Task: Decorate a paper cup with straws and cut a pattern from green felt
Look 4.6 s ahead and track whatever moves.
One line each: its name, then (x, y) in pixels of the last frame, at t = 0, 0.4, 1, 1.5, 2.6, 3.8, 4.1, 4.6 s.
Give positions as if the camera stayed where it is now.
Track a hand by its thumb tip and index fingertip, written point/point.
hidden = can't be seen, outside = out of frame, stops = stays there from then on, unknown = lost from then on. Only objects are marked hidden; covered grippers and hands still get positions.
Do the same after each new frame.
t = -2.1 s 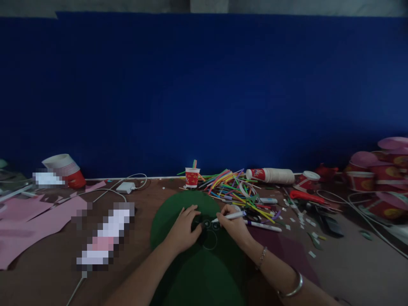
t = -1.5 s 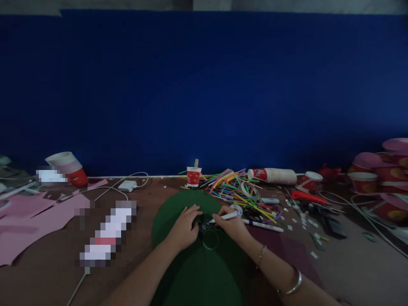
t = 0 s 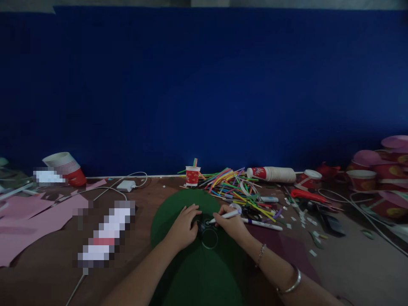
white marker pen: (224, 217) (226, 221) (222, 224) stops
right hand: (214, 214)/(220, 219) (213, 217)/(218, 221) (209, 224)/(216, 227) (208, 225)/(215, 228) (211, 223)/(217, 226) (212, 225)/(219, 228) (210, 226)/(217, 228) (209, 223)/(216, 226)

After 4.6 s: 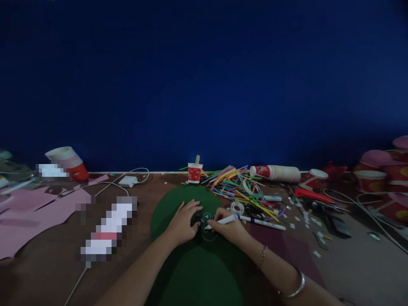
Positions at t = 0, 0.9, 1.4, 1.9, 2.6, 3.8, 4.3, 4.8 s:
right hand: (210, 220)/(217, 223) (217, 218)/(222, 222) (217, 216)/(223, 220) (220, 217)/(225, 220) (219, 219)/(224, 221) (215, 219)/(221, 224) stops

